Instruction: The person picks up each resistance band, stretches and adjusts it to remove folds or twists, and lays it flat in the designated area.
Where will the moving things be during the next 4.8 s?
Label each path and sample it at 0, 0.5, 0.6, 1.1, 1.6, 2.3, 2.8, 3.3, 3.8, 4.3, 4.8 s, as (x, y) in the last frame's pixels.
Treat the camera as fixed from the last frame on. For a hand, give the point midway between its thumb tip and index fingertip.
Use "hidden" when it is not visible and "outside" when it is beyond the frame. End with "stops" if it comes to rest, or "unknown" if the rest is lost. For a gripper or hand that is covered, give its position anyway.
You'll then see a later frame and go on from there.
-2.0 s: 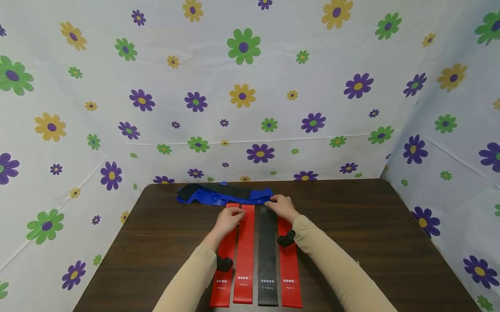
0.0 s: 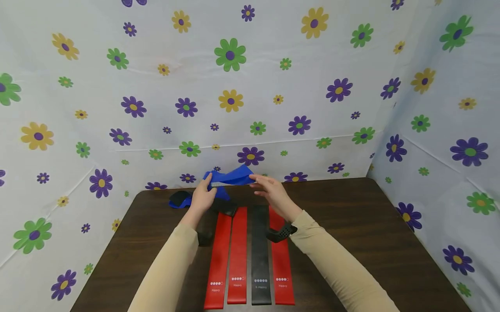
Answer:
blue resistance band: (227, 178) (245, 205) (250, 214) (258, 254) (254, 259) (255, 258) (260, 256) (261, 256) (264, 259) (263, 253) (260, 261)
left hand: (211, 180) (211, 202) (213, 211) (227, 255) (221, 257) (221, 257) (220, 257) (231, 260) (224, 254) (216, 252) (211, 251)
right hand: (252, 178) (280, 216) (284, 226) (294, 252) (288, 255) (291, 250) (299, 245) (299, 248) (301, 249) (307, 251) (307, 252)

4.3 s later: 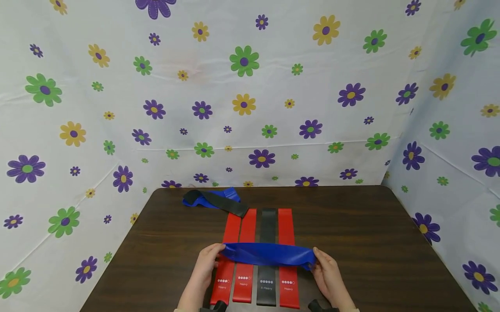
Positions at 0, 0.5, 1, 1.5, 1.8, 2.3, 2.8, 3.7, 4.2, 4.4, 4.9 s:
blue resistance band: (270, 254) (266, 262) (261, 260) (260, 263) (259, 265) (258, 265) (257, 266) (259, 242) (258, 253) stops
left hand: (224, 250) (220, 249) (214, 254) (218, 260) (217, 259) (214, 257) (212, 258) (209, 240) (210, 254) stops
right hand: (314, 254) (314, 255) (306, 255) (303, 262) (302, 257) (301, 259) (302, 262) (307, 243) (307, 252) (309, 255) (308, 258)

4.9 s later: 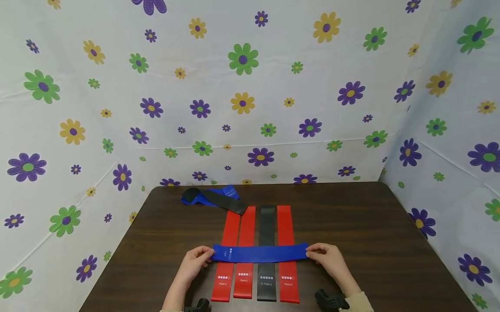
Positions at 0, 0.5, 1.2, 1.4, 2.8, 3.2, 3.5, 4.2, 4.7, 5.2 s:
blue resistance band: (259, 254) (261, 253) (261, 254) (260, 254) (263, 254) (264, 253) (264, 254) (268, 246) (271, 245) (273, 246)
left hand: (212, 255) (216, 255) (216, 253) (216, 253) (216, 250) (218, 252) (218, 255) (223, 263) (230, 269) (236, 276)
right hand: (307, 254) (307, 254) (307, 251) (307, 251) (311, 245) (311, 241) (310, 241) (312, 226) (311, 218) (310, 215)

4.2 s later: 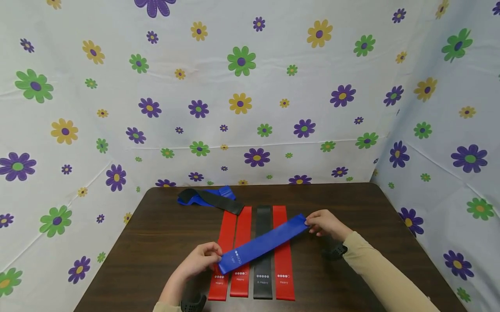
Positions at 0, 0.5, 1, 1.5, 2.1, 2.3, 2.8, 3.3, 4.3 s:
blue resistance band: (264, 244) (266, 242) (269, 242) (273, 243) (279, 243) (280, 243) (284, 242) (288, 243) (302, 240)
left hand: (220, 261) (226, 266) (232, 272) (241, 282) (254, 290) (257, 291) (268, 296) (278, 299) (306, 299)
right hand: (306, 224) (305, 216) (304, 214) (302, 208) (300, 204) (300, 202) (299, 200) (300, 200) (303, 197)

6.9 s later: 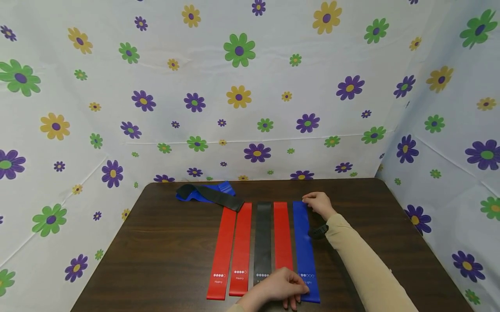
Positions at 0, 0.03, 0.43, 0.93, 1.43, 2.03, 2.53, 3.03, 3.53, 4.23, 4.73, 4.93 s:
blue resistance band: (305, 247) (305, 247) (301, 259) stops
black resistance band: (213, 196) (213, 196) (213, 196) (213, 196) (213, 196) (211, 195) (210, 195) (204, 199) (212, 206) (218, 204) (226, 218) (230, 224)
left hand: (310, 299) (310, 299) (307, 296) (251, 248) (228, 225) (227, 217) (226, 213) (224, 207) (214, 212) (208, 214) (213, 231) (219, 237)
right hand: (304, 200) (304, 200) (302, 199) (273, 207) (248, 209) (236, 211) (233, 207) (225, 199) (230, 190) (244, 182) (258, 187) (262, 192)

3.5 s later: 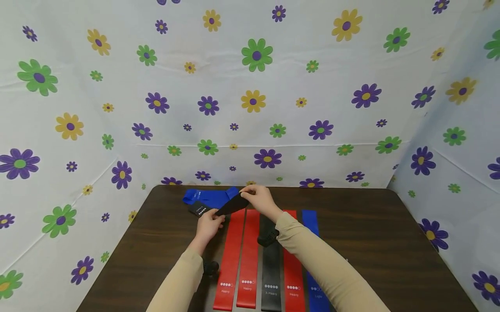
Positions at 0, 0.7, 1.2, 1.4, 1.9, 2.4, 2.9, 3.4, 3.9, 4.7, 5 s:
black resistance band: (221, 211) (227, 209) (236, 223) (240, 230) (252, 252) (257, 261) (267, 253) (267, 243) (269, 258) stops
left hand: (223, 217) (217, 219) (223, 236) (229, 243) (245, 268) (238, 281) (230, 271) (226, 252) (225, 263) (224, 269) (223, 261)
right hand: (240, 195) (255, 188) (269, 193) (274, 198) (288, 224) (298, 231) (315, 232) (320, 237) (319, 252) stops

